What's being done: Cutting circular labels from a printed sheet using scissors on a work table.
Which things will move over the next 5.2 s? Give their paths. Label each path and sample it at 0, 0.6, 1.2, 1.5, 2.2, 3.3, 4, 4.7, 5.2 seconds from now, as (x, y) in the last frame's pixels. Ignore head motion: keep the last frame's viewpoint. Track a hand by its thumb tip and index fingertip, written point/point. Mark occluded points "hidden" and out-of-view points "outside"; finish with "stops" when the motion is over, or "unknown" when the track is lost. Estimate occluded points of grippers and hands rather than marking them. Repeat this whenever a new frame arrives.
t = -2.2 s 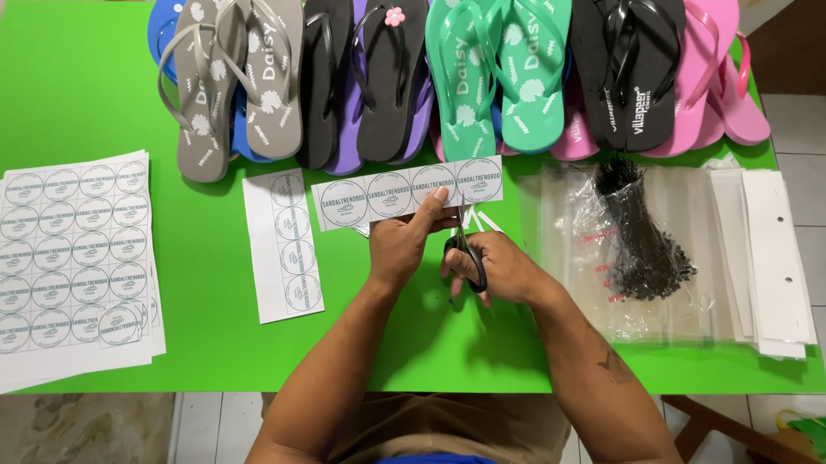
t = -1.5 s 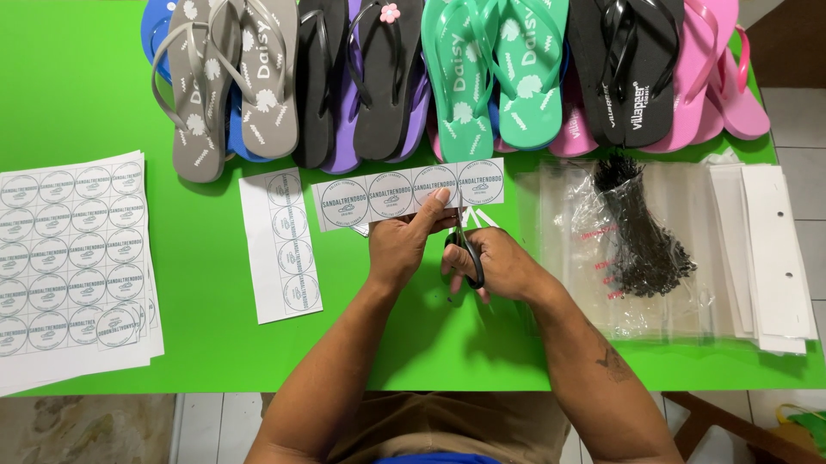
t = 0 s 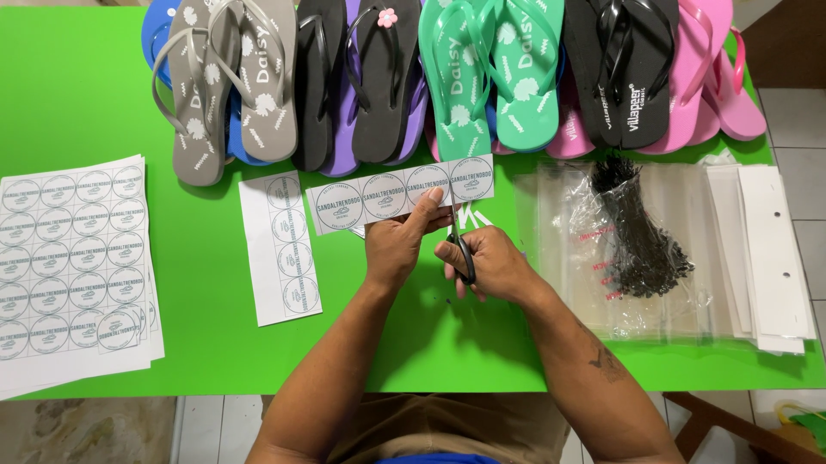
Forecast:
left hand: (444, 191)/(443, 195) (441, 191)/(440, 196) (442, 194)/(441, 204) (443, 195)/(442, 204) (442, 197)/(440, 202) (454, 200)/(436, 202) (451, 200)/(439, 197) (455, 202)/(439, 203) (457, 204)/(437, 201)

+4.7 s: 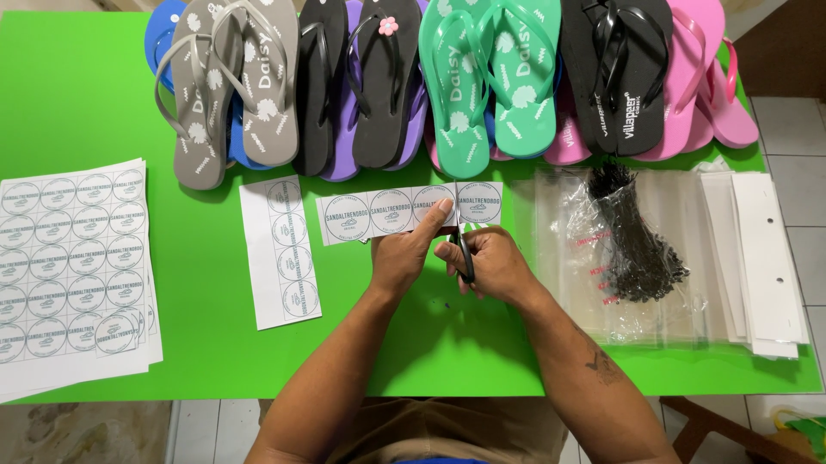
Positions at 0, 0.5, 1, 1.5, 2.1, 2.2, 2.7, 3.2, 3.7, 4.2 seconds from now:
black-handled scissors: (462, 244) (462, 243) (462, 243) (440, 261) (454, 243) (454, 244) (450, 246) (450, 247) (453, 245) (459, 234)
paper strip of round labels: (409, 213) (409, 212) (407, 213) (368, 195) (286, 181) (283, 180) (291, 179) (312, 187) (308, 192) (305, 191)
single square-cut label: hidden hidden hidden (439, 187) (378, 176) (376, 187) (365, 214) stops
left hand: (453, 207)/(438, 209) (456, 209)/(436, 206) (460, 199)/(442, 220) (423, 194)/(402, 176) (362, 181)/(350, 185) (365, 183)/(351, 193) (353, 211)/(336, 223) (342, 213)/(329, 214) (332, 206)/(321, 217) (341, 209)/(329, 212)
right hand: (434, 244)/(451, 274) (432, 244)/(451, 275) (431, 245)/(451, 276) (417, 277)/(446, 296) (427, 253)/(444, 275) (426, 252)/(444, 275) (423, 254)/(441, 276) (423, 257)/(441, 277) (423, 255)/(437, 269) (445, 229)/(415, 234)

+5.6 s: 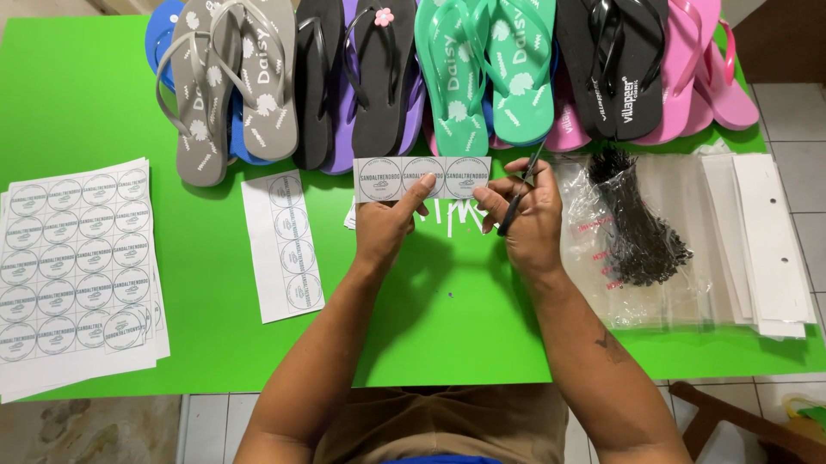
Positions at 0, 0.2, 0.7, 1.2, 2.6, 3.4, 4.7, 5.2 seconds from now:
black-handled scissors: (520, 192) (524, 192) (494, 203) (456, 242) stops
paper strip of round labels: (421, 178) (427, 176) (397, 163) (398, 168) (426, 189) (422, 185) stops
left hand: (433, 183)/(423, 207) (434, 185)/(423, 205) (412, 174)/(407, 181) (412, 181)/(408, 177) (441, 197)/(444, 200) (441, 194)/(442, 198) (438, 189)/(438, 189) (438, 187)/(435, 187)
right hand: (479, 189)/(511, 168) (485, 185)/(518, 166) (469, 198)/(468, 200) (434, 242)/(440, 264) (434, 234)/(444, 269) (433, 236)/(449, 268) (428, 239)/(450, 270) (427, 240)/(450, 270)

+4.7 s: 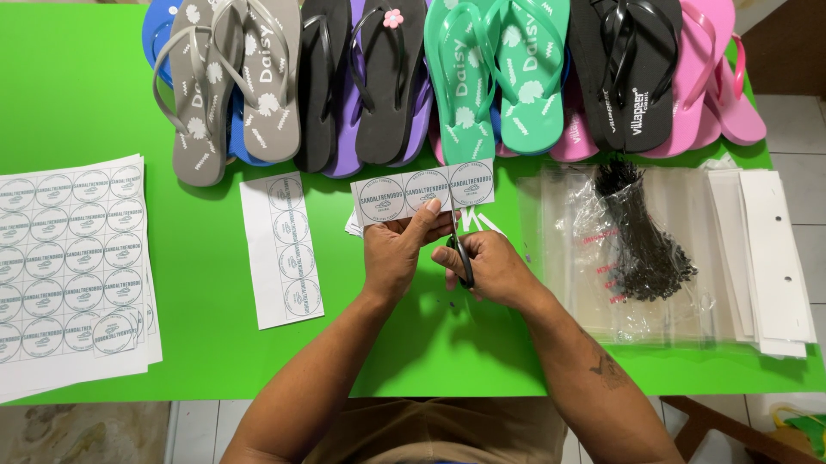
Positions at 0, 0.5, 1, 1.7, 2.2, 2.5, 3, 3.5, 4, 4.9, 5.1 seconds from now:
paper strip of round labels: (422, 193) (420, 194) (420, 203) (423, 203) (422, 202) (422, 202) (421, 203) (423, 206) (423, 207) (407, 210) (404, 209)
left hand: (443, 199)/(442, 199) (443, 198)/(439, 197) (441, 204)/(436, 206) (443, 206)/(436, 208) (443, 205)/(436, 207) (441, 205)/(436, 208) (436, 205)/(425, 199) (441, 205)/(426, 195) (449, 208)/(433, 199) (463, 202)/(446, 204) (468, 203)/(452, 207)

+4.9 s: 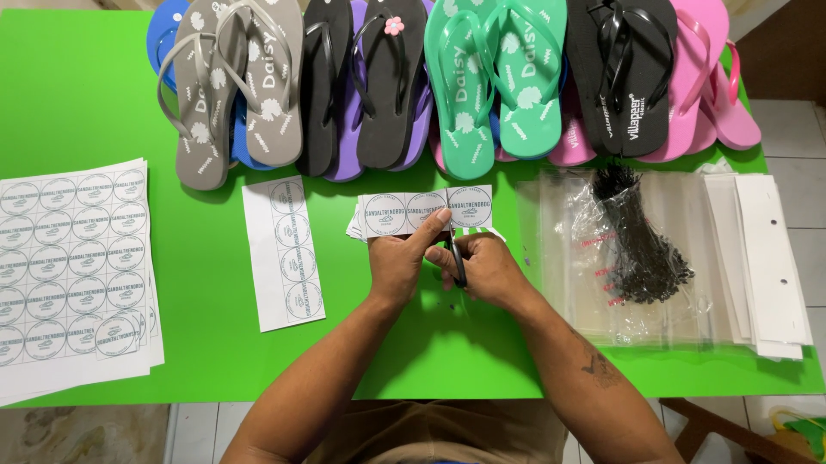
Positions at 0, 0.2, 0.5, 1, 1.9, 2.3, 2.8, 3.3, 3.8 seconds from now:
black-handled scissors: (456, 247) (456, 247) (455, 248) (439, 262) (465, 236) (464, 236) (488, 223) (504, 214) (525, 210)
paper strip of round labels: (408, 213) (405, 212) (404, 213) (358, 197) (339, 190) (353, 202) (385, 188) (426, 200) (439, 196)
single square-cut label: (470, 206) (470, 205) (468, 209) (418, 184) (374, 219) (373, 224) hidden hidden hidden
left hand: (463, 205)/(446, 207) (468, 206)/(452, 210) (460, 208)/(446, 207) (407, 191)/(391, 178) (357, 211)/(350, 204) (358, 214)/(350, 212) (418, 198)/(402, 214) (431, 204)/(419, 215) (429, 205)/(430, 202)
right hand: (425, 248)/(447, 279) (425, 248)/(447, 279) (425, 250)/(447, 280) (414, 279)/(443, 296) (434, 238)/(447, 261) (434, 240)/(447, 262) (447, 229)/(461, 208) (461, 214)/(492, 194) (488, 203)/(515, 188)

